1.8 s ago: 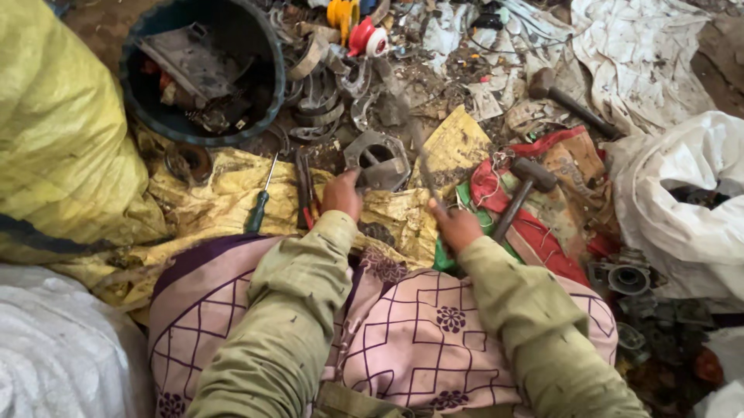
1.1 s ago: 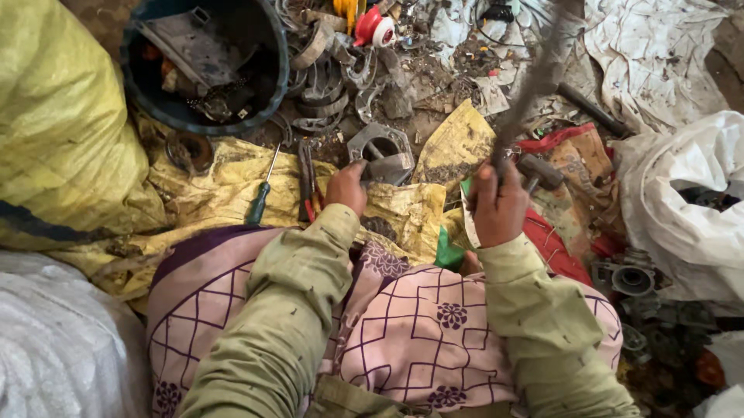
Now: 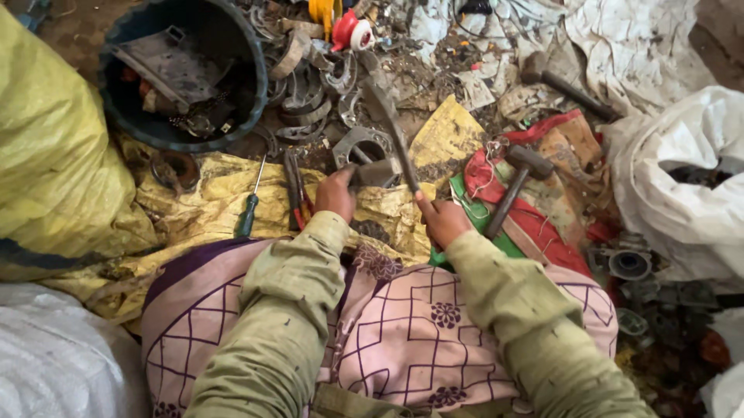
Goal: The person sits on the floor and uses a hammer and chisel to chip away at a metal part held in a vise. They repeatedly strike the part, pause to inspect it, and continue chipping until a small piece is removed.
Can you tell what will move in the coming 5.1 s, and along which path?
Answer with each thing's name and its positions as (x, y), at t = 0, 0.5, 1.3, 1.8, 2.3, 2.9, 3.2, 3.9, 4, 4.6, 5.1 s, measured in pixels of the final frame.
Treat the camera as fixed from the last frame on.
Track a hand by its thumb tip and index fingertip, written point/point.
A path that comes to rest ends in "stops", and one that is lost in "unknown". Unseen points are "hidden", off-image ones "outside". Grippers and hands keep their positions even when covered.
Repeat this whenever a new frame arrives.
long curved metal blade: (395, 139) (399, 140) (550, 87) (527, 79) (482, 105) (482, 99) (387, 154) (436, 169) stops
curved metal ring part: (377, 173) (376, 171) (382, 166) (379, 163) (376, 163) (370, 162) (359, 162) (337, 171) (348, 178) (354, 177) (345, 166)
left hand: (353, 184)/(359, 157) (358, 180)/(362, 155) (360, 180)/(364, 153) (357, 176)/(360, 151) (354, 172)/(357, 151) (347, 174)/(350, 155) (348, 180)/(342, 163) (320, 134)/(341, 143) (336, 142)/(354, 144) (355, 161)/(367, 156) (344, 130)/(350, 141)
right hand: (417, 192)/(421, 217) (412, 188)/(429, 206) (477, 161)/(471, 171) (488, 152)/(473, 173) (471, 157)/(457, 176) (446, 169)/(443, 187) (405, 195)/(414, 223) (408, 197)/(416, 216) (409, 203)/(418, 220) stops

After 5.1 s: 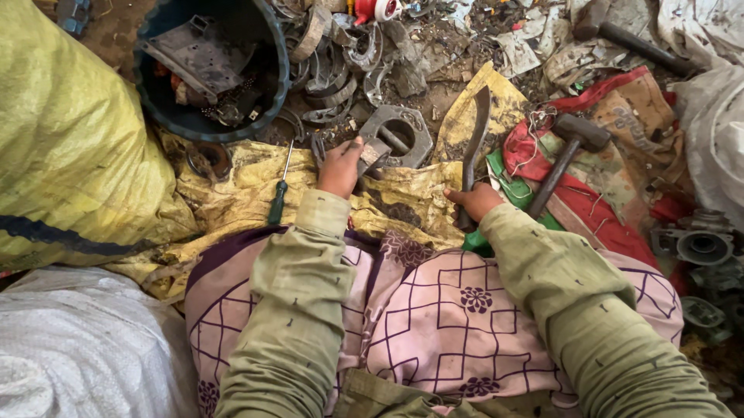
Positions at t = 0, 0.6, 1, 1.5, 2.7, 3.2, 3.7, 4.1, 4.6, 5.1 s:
long curved metal blade: (472, 146) (473, 142) (473, 142) (474, 146) (471, 142) (472, 132) (397, 156) (523, 81) (558, 79) (519, 83)
curved metal ring part: (371, 156) (371, 149) (369, 146) (373, 151) (373, 147) (375, 149) (371, 150) (378, 141) (381, 146) (382, 148)
left hand: (367, 118)/(376, 129) (409, 160)/(383, 123) (395, 137)/(375, 130) (357, 110)/(365, 162) (385, 160)/(372, 138) (376, 161)/(369, 143) (365, 158)/(359, 157) (367, 156)/(363, 152) (370, 164)/(364, 159) (368, 165)/(364, 163)
right hand: (444, 191)/(455, 206) (444, 188)/(456, 200) (445, 188)/(457, 199) (448, 193)/(460, 203) (443, 189)/(456, 198) (454, 176)/(455, 179) (420, 202)/(441, 206) (471, 180)/(467, 192) (480, 182)/(477, 196) (464, 183)/(468, 182)

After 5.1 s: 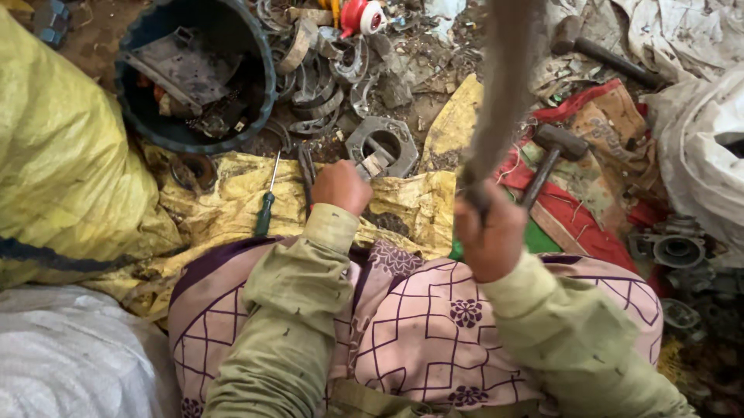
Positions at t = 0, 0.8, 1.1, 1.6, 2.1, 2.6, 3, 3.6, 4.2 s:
long curved metal blade: (502, 104) (418, 136) (406, 166) (410, 161) (408, 161) (409, 162) (544, 109) (425, 164) (371, 163)
right hand: (452, 201)/(456, 199) (435, 200)/(443, 225) (420, 217)/(426, 219) (421, 206)/(434, 216) (421, 210)/(428, 203) (418, 212)/(432, 210) (468, 210)/(467, 220) (425, 205)/(439, 223) (406, 215)/(429, 224)

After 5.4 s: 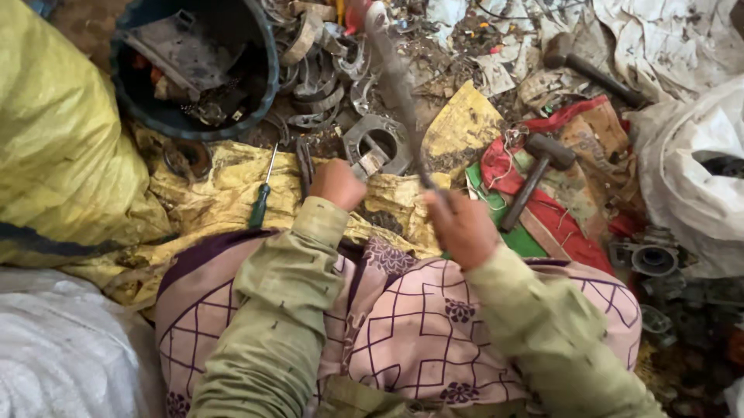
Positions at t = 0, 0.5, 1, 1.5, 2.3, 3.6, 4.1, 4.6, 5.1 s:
long curved metal blade: (409, 122) (407, 125) (408, 123) (383, 132) (444, 158) (380, 142) (375, 146) (378, 145) (378, 154)
curved metal ring part: (369, 164) (369, 165) (369, 167) (368, 166) (373, 170) (368, 177) (381, 173) stops
left hand: (358, 182)/(353, 177) (358, 182)/(351, 182) (359, 183)/(352, 181) (355, 186)/(349, 183) (364, 186)/(356, 184) (368, 191)/(360, 187) (378, 190)/(369, 188) (374, 191)/(365, 186) (377, 197)/(366, 192)
right hand: (431, 201)/(435, 219) (431, 197)/(443, 215) (433, 199)/(442, 225) (419, 205)/(427, 220) (426, 201)/(438, 205) (413, 204)/(430, 227) (413, 206)/(431, 212) (421, 210)/(429, 209) (419, 209)/(439, 219)

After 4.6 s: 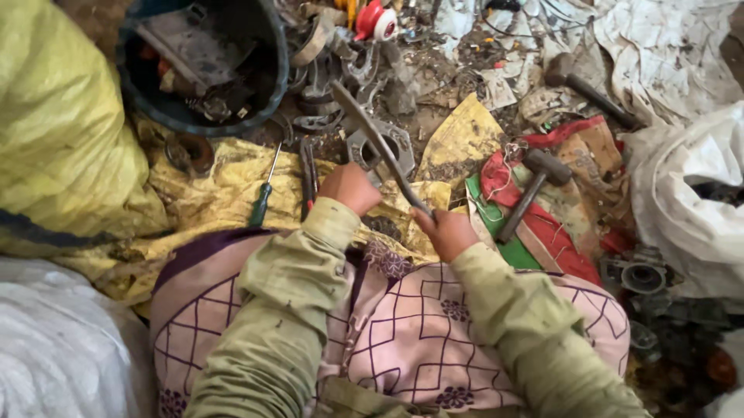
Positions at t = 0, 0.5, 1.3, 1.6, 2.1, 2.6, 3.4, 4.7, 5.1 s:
long curved metal blade: (379, 146) (378, 155) (452, 128) (382, 163) (472, 151) (415, 176) (435, 176) stops
curved metal ring part: (377, 175) (379, 178) (382, 181) (380, 180) (376, 173) (369, 210) (387, 214) stops
left hand: (371, 191)/(363, 186) (374, 198)/(363, 192) (368, 191)/(365, 186) (372, 196)/(366, 193) (365, 191)/(362, 184) (363, 243)/(352, 206) (369, 257)/(373, 238) (375, 247)/(396, 222) (379, 251)/(400, 225)
right hand: (417, 213)/(425, 213) (416, 212)/(434, 223) (455, 208)/(461, 210) (412, 220)/(428, 224) (458, 208)/(462, 218) (430, 214)/(439, 210) (400, 255)/(396, 233) (400, 248)/(398, 247) (406, 246)/(401, 248)

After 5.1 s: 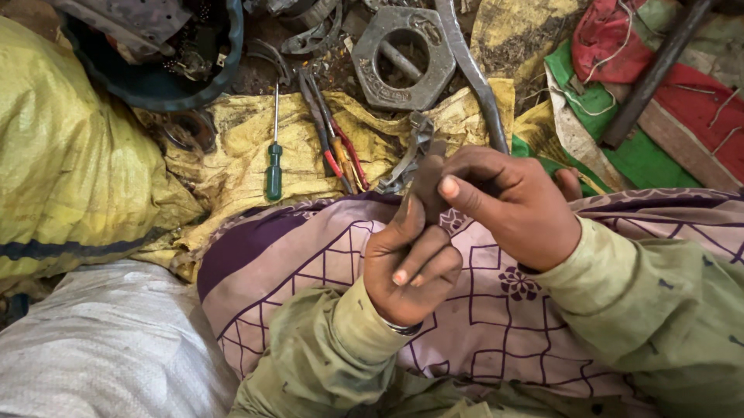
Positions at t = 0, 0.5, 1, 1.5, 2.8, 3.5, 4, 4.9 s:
left hand: (408, 203)/(432, 161) (403, 201)/(429, 161) (407, 199)/(434, 148) (336, 175)/(439, 135) (359, 178)/(457, 141) (356, 181)/(450, 149) (377, 178)/(464, 148) (447, 153)/(459, 74)
right hand: (446, 189)/(441, 190) (445, 208)/(442, 193) (451, 197)/(442, 186) (477, 155)/(442, 149) (499, 161)/(455, 187) (454, 222)/(450, 216) (476, 185)/(455, 213) (487, 126)/(454, 64)

